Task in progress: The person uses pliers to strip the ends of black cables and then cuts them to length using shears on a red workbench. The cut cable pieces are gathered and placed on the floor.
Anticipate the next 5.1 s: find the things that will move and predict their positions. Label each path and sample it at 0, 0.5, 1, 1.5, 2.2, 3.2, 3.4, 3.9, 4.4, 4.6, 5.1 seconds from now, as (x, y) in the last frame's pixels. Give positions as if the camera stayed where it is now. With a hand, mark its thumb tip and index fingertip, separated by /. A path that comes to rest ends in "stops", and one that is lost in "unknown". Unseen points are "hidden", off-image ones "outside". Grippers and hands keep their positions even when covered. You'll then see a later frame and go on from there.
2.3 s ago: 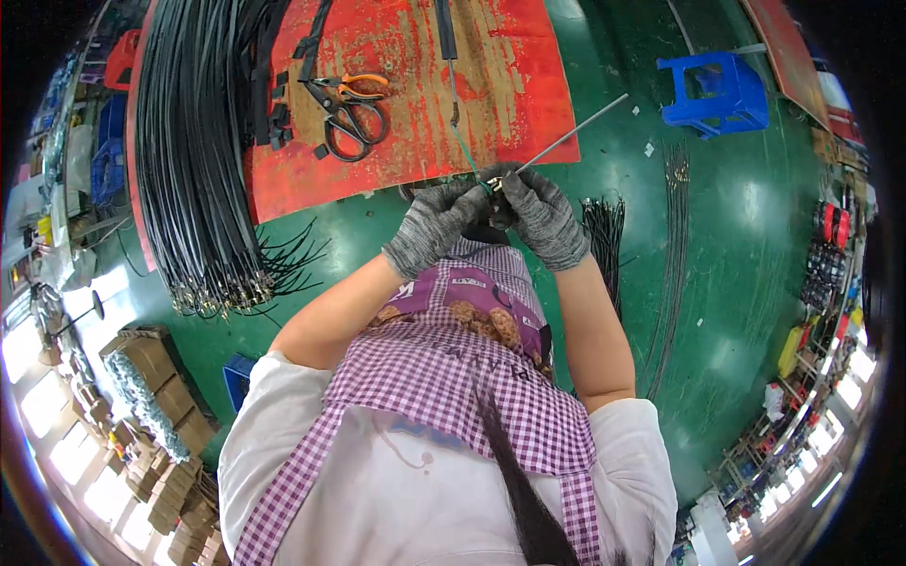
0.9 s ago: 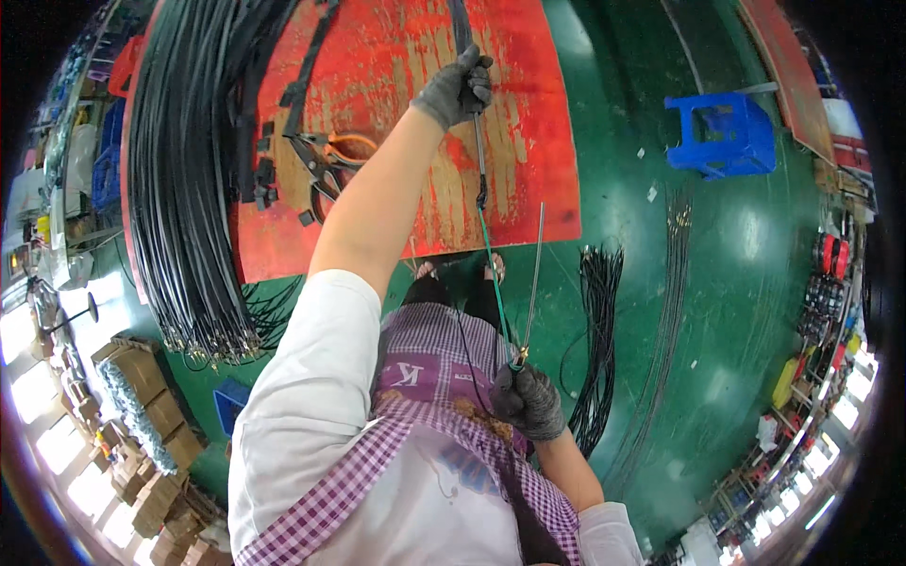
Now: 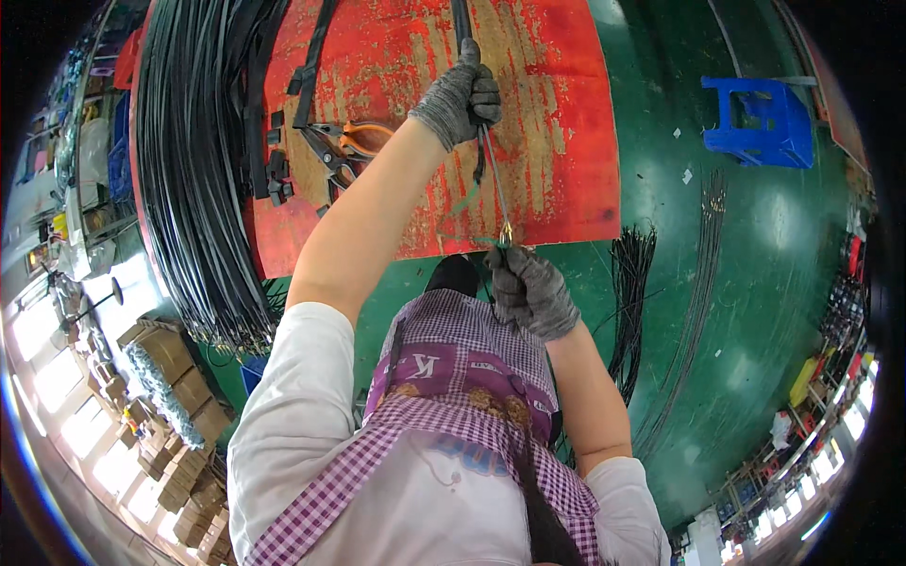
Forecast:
long black sleeve tube: (462, 28) (459, 23) (480, 15) outside outside outside outside outside outside outside (423, 19)
bunch of black cables with brass connector: (504, 255) (485, 195) (488, 213) (506, 201) (507, 191) (514, 103) (519, 200) (514, 152) (523, 194) (538, 184) (513, 239)
pull wire with green loop: (464, 205) (439, 167) (480, 133) (500, 115) (508, 85) (506, 77) hidden hidden hidden hidden hidden
left hand: (470, 44)/(470, 78) (469, 38)/(470, 71) (492, 55)/(500, 95) (498, 4)/(498, 36) (503, 3)/(501, 33) outside/(512, 2) (515, 9)/(524, 37) (512, 42)/(521, 68) (512, 104)/(511, 88) (520, 102)/(519, 91) (506, 110)/(507, 95)
right hand: (515, 249)/(497, 263) (496, 185)/(480, 201) (498, 151)/(487, 159) (513, 134)/(496, 145) (519, 99)/(504, 102) (514, 111)/(515, 120) (517, 109)/(510, 122) (505, 170)/(509, 174) (484, 153)/(493, 135) (370, 165)/(375, 132) (397, 128)/(406, 112)

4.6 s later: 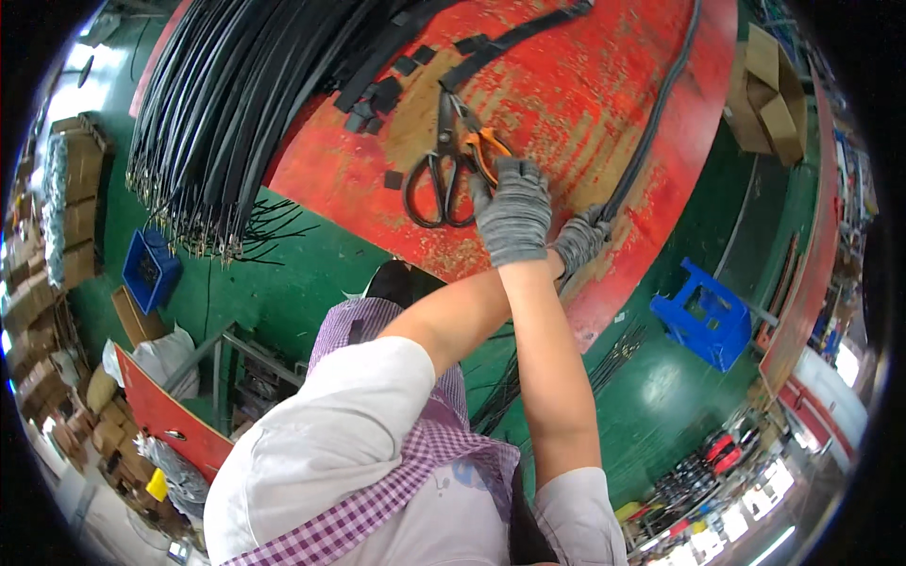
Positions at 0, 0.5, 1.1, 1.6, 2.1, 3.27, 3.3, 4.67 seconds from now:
orange-handled pliers: (484, 140) (500, 155) (633, 372) (589, 317) (598, 274) (569, 313) (560, 315) (524, 321)
long black sleeve tube: (657, 113) (635, 140) (625, 159) (626, 161) (635, 170) (626, 215) (618, 215) (570, 257)
bunch of black cables with brass connector: (563, 283) (532, 317) (550, 286) (551, 286) (561, 281) (519, 295) (511, 296) (480, 294)
left hand: (600, 222)/(603, 211) (600, 230)/(604, 216) (592, 227)/(596, 214) (592, 226)/(598, 210) (598, 234)/(607, 211) (493, 338)/(499, 330) (487, 336)/(493, 328) (440, 326)/(444, 310)
right hand: (485, 183)/(512, 162) (523, 171)/(537, 165) (612, 379)/(606, 346) (568, 342)/(567, 320) (583, 310)/(579, 292) (560, 327)/(547, 315) (553, 330)/(540, 317) (514, 317)/(511, 322)

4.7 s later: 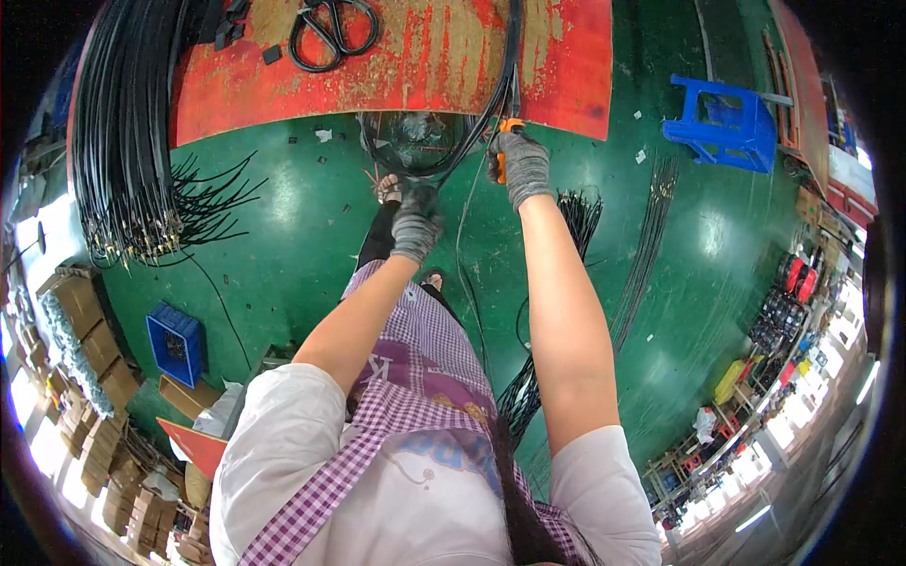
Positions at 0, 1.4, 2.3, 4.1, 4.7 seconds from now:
orange-handled pliers: (510, 130) (502, 128) (496, 123) (482, 123) (484, 122)
long black sleeve tube: (514, 35) outside outside outside outside
bunch of black cables with brass connector: (460, 153) (465, 197) (432, 182) (430, 193) (457, 161)
left hand: (436, 210)/(431, 190) (462, 273)/(467, 259) (436, 255)/(439, 243) (423, 288)/(435, 279) (464, 196)/(457, 199)
right hand: (497, 136)/(497, 144) (498, 136)/(494, 143) (486, 134)/(483, 142) (466, 136)/(470, 139) (471, 134)/(473, 138)

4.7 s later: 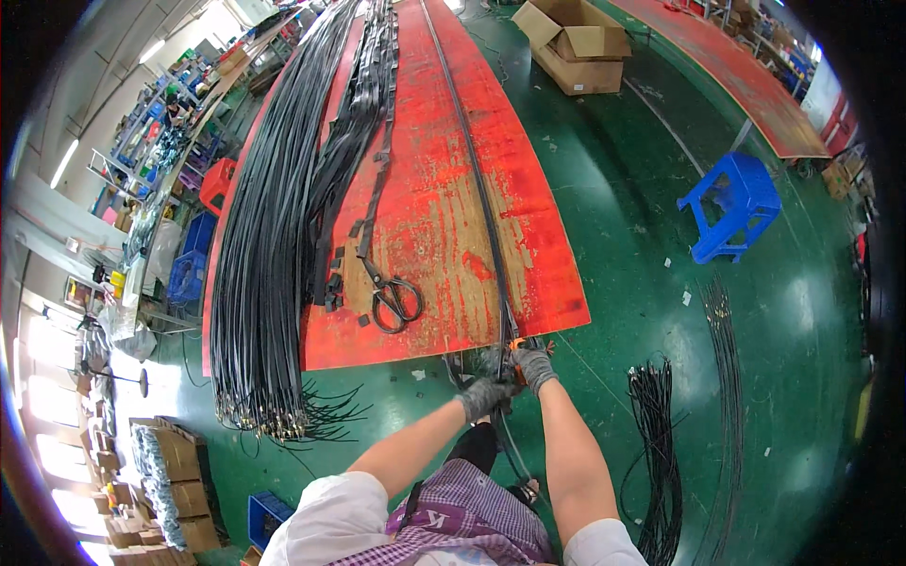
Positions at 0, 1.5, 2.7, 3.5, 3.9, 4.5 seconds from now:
orange-handled pliers: (515, 342) (496, 331) (505, 336) (516, 342) stops
long black sleeve tube: (474, 167) (485, 217) (491, 231) (493, 247) stops
bunch of black cables with brass connector: (503, 376) (472, 395) (489, 390) (506, 404) (504, 388) (504, 369)
left hand: (512, 401)/(510, 404) (504, 449)/(507, 445) (515, 433)/(516, 419) (521, 429)/(523, 427) (516, 412)/(516, 413) (487, 391)/(490, 391)

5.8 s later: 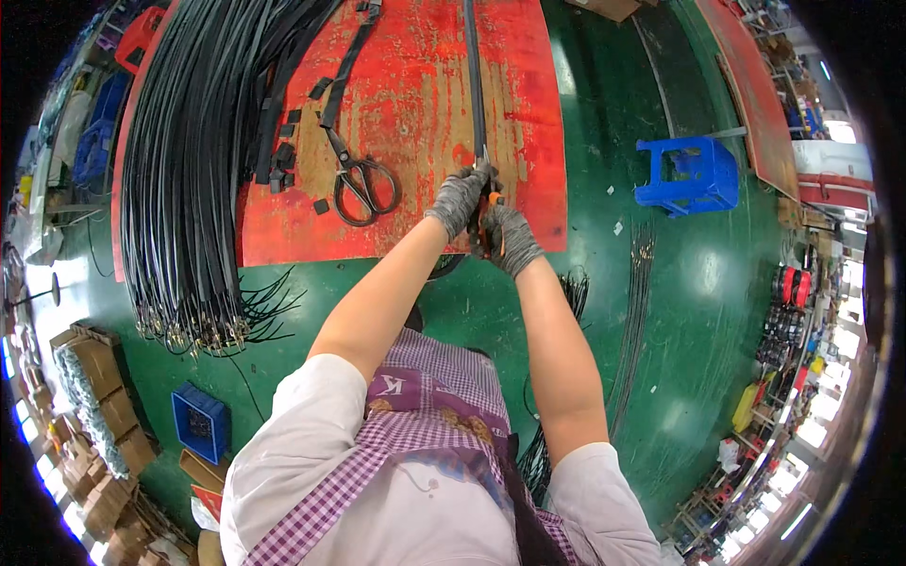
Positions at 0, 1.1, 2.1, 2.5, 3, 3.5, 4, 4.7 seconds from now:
orange-handled pliers: (491, 200) (508, 149) (504, 135) (508, 138) (497, 143) (494, 143) (493, 143) (486, 143)
long black sleeve tube: (474, 78) (499, 30) (492, 0) outside outside outside outside outside
bunch of black cables with brass connector: (471, 233) (496, 175) (494, 164) (496, 154) (482, 169) (475, 170) stops
left hand: (486, 171)/(489, 172) (486, 138)/(489, 143) (491, 170)/(495, 175) (490, 109)/(479, 120) (474, 120)/(469, 128) (479, 119)/(485, 123) (472, 120)/(480, 127) (472, 136)/(472, 125)
right hand: (485, 211)/(479, 214) (500, 161)/(500, 167) (499, 143)/(499, 148) (496, 135)/(494, 139) (485, 147)/(482, 148) stops

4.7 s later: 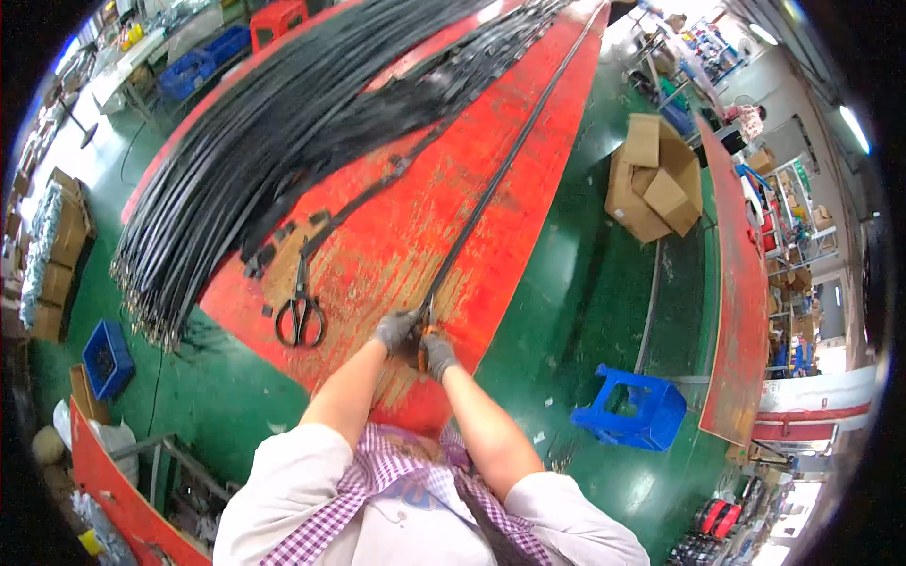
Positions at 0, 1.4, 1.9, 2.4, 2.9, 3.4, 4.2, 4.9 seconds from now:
orange-handled pliers: (426, 334) (386, 287) stops
large black shears: (300, 310) (300, 310) (315, 321) (388, 386) (384, 379) stops
long black sleeve tube: (501, 170) (436, 263) stops
bunch of black cables with brass connector: (398, 351) (413, 353) (422, 363) (388, 378) (378, 400) (368, 398) (380, 394) (376, 399)
left hand: (417, 324)/(422, 314) (399, 385)/(405, 389) (378, 430)/(388, 425) (358, 423)/(361, 415) (358, 430)/(366, 429) (356, 431)/(366, 420) (364, 421)/(375, 418) (366, 423)/(370, 415)
right hand: (424, 334)/(422, 336) (338, 316)/(353, 291) (312, 349)/(334, 325) (390, 375)/(391, 383) (392, 368)/(389, 379) stops

